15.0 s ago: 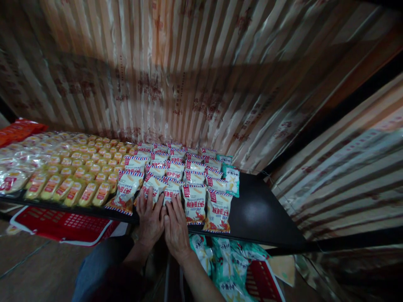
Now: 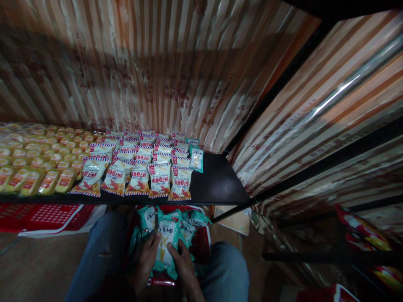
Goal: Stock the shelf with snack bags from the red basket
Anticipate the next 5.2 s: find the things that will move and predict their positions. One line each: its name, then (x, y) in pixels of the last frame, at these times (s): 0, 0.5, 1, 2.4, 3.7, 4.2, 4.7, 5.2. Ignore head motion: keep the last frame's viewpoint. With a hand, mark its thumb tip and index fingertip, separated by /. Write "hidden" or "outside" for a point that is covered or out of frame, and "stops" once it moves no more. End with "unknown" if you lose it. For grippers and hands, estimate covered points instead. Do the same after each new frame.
teal and white snack bag: (166, 243) (166, 242) (161, 240) (162, 235) (191, 235) (202, 232) (207, 231) (208, 222)
left hand: (161, 233)/(161, 239) (160, 230)/(157, 234) (164, 236)/(164, 232) (159, 236)/(158, 232) (181, 249)/(185, 232) (191, 245)/(197, 228) (190, 249)/(200, 230) (191, 240)/(202, 221)
right hand: (170, 243)/(168, 237) (175, 238)/(171, 236) (171, 242)/(169, 237) (163, 253)/(169, 236) (195, 255)/(195, 242) (207, 250)/(208, 239) (210, 251)/(210, 239) (212, 241)/(215, 230)

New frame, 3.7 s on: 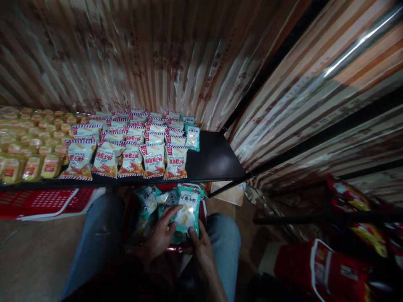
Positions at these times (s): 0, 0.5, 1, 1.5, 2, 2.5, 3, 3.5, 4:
teal and white snack bag: (188, 209) (199, 205) (203, 204) (204, 196) (209, 183) (208, 169) (208, 163) (201, 150) (197, 145)
left hand: (178, 222)/(181, 207) (187, 218)/(193, 203) (187, 221)/(196, 204) (188, 214)/(198, 196) (194, 200)/(203, 184) (197, 184)/(202, 170) (199, 179)/(201, 164) (200, 173)/(199, 157) (198, 169)/(201, 156)
right hand: (191, 226)/(192, 215) (203, 221)/(205, 211) (205, 221)/(206, 211) (208, 214)/(211, 203) (213, 201)/(217, 193) (212, 185)/(215, 178) (211, 177)/(214, 169) (204, 164)/(207, 156) (199, 158)/(202, 152)

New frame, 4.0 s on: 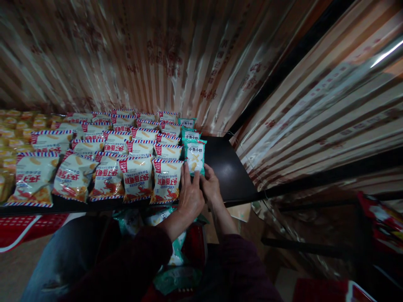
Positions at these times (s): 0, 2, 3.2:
teal and white snack bag: (195, 158) (190, 161) (190, 164)
left hand: (195, 189)/(199, 172) (199, 191)/(196, 170) (178, 216)/(187, 203)

